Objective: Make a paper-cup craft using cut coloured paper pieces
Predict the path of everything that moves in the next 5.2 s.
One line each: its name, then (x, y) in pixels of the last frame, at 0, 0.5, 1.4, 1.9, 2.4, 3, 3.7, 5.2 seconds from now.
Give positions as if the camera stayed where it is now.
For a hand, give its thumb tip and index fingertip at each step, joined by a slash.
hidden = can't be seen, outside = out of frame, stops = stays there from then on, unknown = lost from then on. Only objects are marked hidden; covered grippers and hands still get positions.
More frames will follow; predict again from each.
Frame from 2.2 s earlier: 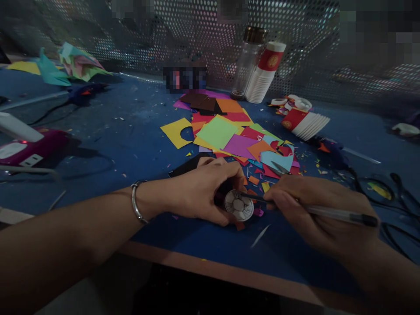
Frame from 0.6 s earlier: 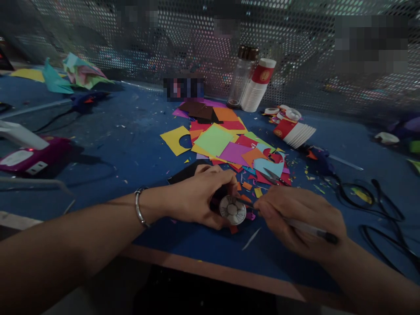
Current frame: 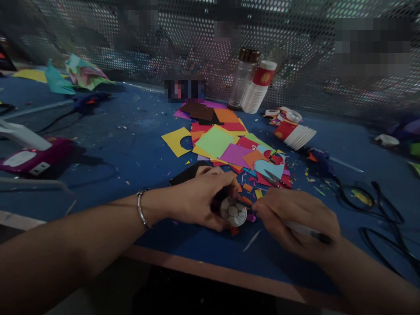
clear pen with black end: (285, 222) (299, 224) (284, 215) (286, 219) (286, 226) (281, 224) (281, 220) (294, 218)
right hand: (261, 204)/(259, 219) (272, 203)/(264, 219) (265, 199)/(260, 217) (266, 203)/(264, 223) (264, 209)/(260, 228) (261, 207)/(255, 225) (260, 205)/(256, 220) (268, 203)/(265, 220)

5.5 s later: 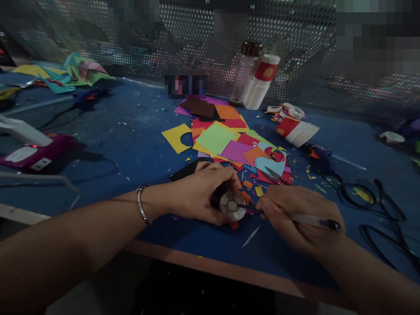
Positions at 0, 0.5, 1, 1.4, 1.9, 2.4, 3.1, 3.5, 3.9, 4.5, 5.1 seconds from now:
cut paper cup base with drawn pattern: (232, 206) (226, 200) (227, 200) (227, 201) (235, 185) (242, 184) (249, 179) (247, 179) (242, 171) stops
clear pen with black end: (289, 216) (313, 197) (292, 206) (294, 206) (281, 177) (279, 180) (284, 174) (283, 177) (301, 191) (295, 200) (295, 202)
left hand: (232, 226)/(233, 195) (244, 223)/(228, 179) (226, 221)/(234, 181) (226, 219)/(233, 183) (232, 196)/(240, 166) (246, 197)/(245, 149) (254, 179)/(256, 179) (256, 172)/(252, 178) (248, 160)/(249, 168) (245, 158)/(247, 166) (248, 160)/(245, 169)
right hand: (266, 199)/(262, 218) (287, 186)/(272, 182) (265, 195)/(256, 200) (266, 197)/(256, 200) (260, 178)/(257, 172) (257, 180)/(257, 176) (262, 174)/(264, 170) (261, 176)/(262, 171) (282, 179)/(269, 176) (276, 186)/(260, 189) (278, 186)/(262, 188)

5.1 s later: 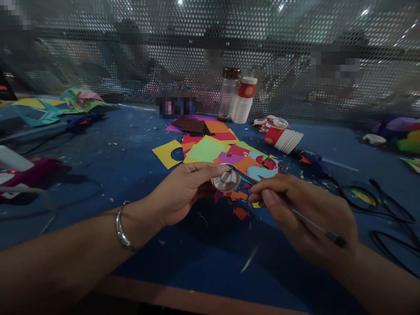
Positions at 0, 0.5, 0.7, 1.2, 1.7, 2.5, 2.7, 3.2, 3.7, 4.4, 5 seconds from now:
cut paper cup base with drawn pattern: (226, 178) (226, 179) (227, 180) (227, 180) (226, 178) (232, 176) (234, 176) (232, 174) (232, 169) (234, 162) (233, 156)
clear pen with black end: (286, 206) (284, 210) (284, 209) (284, 208) (287, 213) (271, 177) (272, 176) (272, 172) (272, 168) (274, 172) (274, 174)
left hand: (233, 166)/(232, 177) (233, 168)/(234, 179) (232, 169)/(235, 181) (235, 167)/(235, 179) (232, 165)/(235, 176) (237, 164)/(239, 172) (235, 165)/(240, 172) (234, 162)/(237, 170) (229, 161)/(235, 166) (224, 158)/(232, 157) (224, 155)/(229, 156)
right hand: (266, 190)/(251, 195) (263, 193)/(247, 199) (263, 194)/(246, 197) (261, 194)/(243, 199) (264, 199)/(246, 206) (249, 180)/(249, 176) (249, 178)/(249, 174) (245, 185)/(250, 167) (242, 184)/(250, 164) (251, 177)/(253, 169) (248, 175)/(257, 169)

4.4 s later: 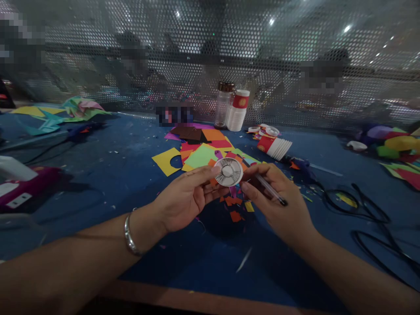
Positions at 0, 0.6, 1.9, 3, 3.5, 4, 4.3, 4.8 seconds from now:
left hand: (219, 168)/(227, 167) (219, 165)/(224, 166) (223, 172)/(224, 170) (229, 177)/(229, 177) (231, 182)/(229, 179) (231, 178)/(228, 176) (235, 181)/(232, 178) (237, 194)/(232, 184)
right hand: (243, 184)/(245, 177) (240, 183)/(248, 177) (243, 184)/(252, 180) stops

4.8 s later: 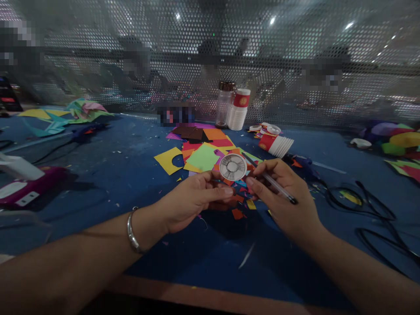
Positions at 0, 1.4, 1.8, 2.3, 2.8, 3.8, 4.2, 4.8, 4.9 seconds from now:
left hand: (239, 191)/(234, 181) (232, 175)/(226, 175) (232, 177)/(228, 177) (233, 176)/(230, 177) (234, 175)/(228, 180) (231, 173)/(227, 176) (229, 172)/(227, 175) (231, 173)/(226, 176) (232, 174)/(227, 176)

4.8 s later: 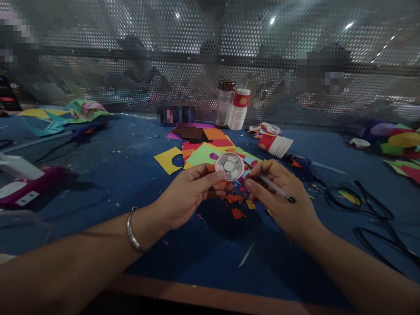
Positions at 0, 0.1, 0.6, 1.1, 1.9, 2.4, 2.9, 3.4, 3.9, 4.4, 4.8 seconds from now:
cut paper cup base with drawn pattern: (230, 166) (231, 168) (234, 175) (234, 178) (279, 111) (272, 119) (267, 124) stops
clear pen with black end: (268, 181) (266, 180) (272, 178) (265, 175) hidden hidden hidden (277, 152) (290, 185) (293, 188) (292, 195)
left hand: (231, 172)/(226, 175) (232, 173)/(227, 175) (238, 182)/(234, 182) (242, 194)/(225, 194) (235, 198)/(232, 188) (233, 199)/(235, 188) (234, 195)/(234, 187) (223, 191)/(219, 199) (206, 180)/(206, 179) (210, 178)/(207, 169) (201, 172)/(202, 164)
right hand: (243, 181)/(252, 178) (244, 182)/(251, 178) (250, 178)/(257, 175) (246, 175)/(252, 174) (283, 109)/(288, 106) unknown

